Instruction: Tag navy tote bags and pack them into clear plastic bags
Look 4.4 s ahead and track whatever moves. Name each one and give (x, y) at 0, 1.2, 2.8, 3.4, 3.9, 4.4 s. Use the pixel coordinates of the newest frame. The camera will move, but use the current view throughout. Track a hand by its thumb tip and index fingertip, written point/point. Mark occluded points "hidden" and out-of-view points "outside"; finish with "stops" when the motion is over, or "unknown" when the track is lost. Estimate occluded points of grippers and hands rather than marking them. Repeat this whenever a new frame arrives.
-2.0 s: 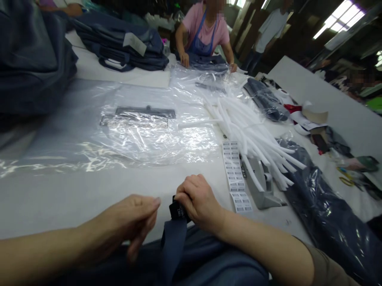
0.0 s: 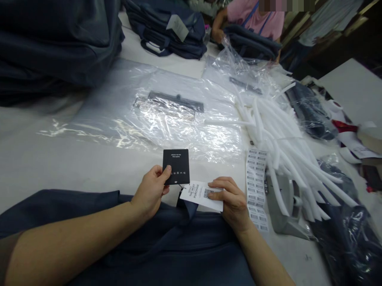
navy tote bag: (155, 248) (155, 248) (168, 225) (122, 249) (155, 216) (141, 239)
bunch of black and white hang tags: (185, 176) (183, 168) (198, 175) hidden hidden hidden
left hand: (175, 165)/(165, 176) (173, 163)/(168, 168) (159, 198)/(164, 188) (166, 155)/(170, 154) (171, 201)/(170, 197) (106, 201)/(122, 174)
right hand: (213, 193)/(210, 200) (209, 182)/(211, 180) (201, 173)/(196, 173) (196, 279)/(196, 282) (205, 201)/(189, 196) (196, 185)/(194, 170)

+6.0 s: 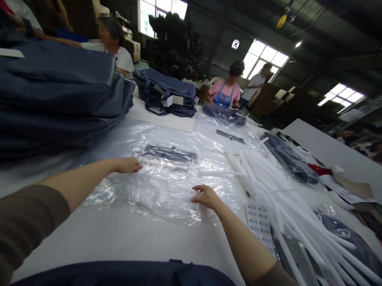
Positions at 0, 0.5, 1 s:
left hand: (142, 166)/(134, 174) (133, 188)/(128, 193) (132, 180)/(127, 189)
right hand: (194, 199)/(193, 194) (190, 202)/(190, 203) (192, 185)/(191, 193)

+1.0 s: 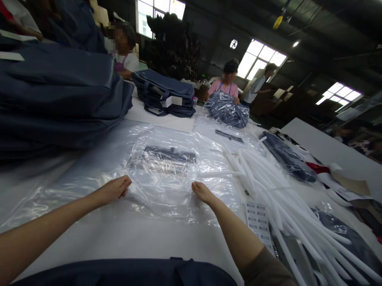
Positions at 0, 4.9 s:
clear plastic bag: (155, 181) outside

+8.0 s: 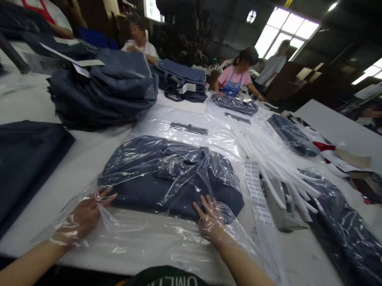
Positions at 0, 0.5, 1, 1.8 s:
navy tote bag: (170, 179) (170, 179) (162, 177) (177, 178)
clear plastic bag: (164, 200) (165, 198) (164, 195) (179, 193)
left hand: (99, 210)/(112, 202) (136, 218)/(140, 226) (199, 200)/(204, 190) (181, 244)/(198, 228)
right hand: (202, 218)/(194, 205) (204, 213)/(194, 204) (198, 217)/(193, 205) outside

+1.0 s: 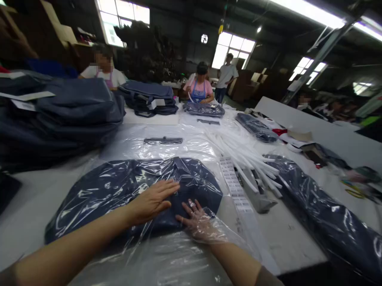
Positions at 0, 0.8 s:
navy tote bag: (137, 197) (154, 194)
clear plastic bag: (140, 216) (158, 209)
left hand: (172, 209)/(178, 198) (167, 264)/(183, 240)
right hand: (183, 228)/(175, 217) (291, 285)/(286, 279)

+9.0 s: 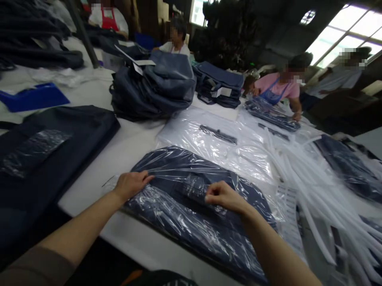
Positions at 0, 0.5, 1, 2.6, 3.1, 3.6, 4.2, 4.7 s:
navy tote bag: (194, 211) (194, 204) (191, 198) (179, 213) (189, 211) (230, 205) stops
clear plastic bag: (192, 213) (192, 207) (190, 201) (173, 211) (190, 213) (231, 207) stops
barcode sticker sheet: (288, 222) (288, 222) (288, 222) (288, 222) (288, 222) (288, 222) (285, 251) (287, 246)
left hand: (152, 176)/(145, 179) (151, 176)/(145, 180) (151, 174)/(146, 160) (156, 206)/(161, 185) unknown

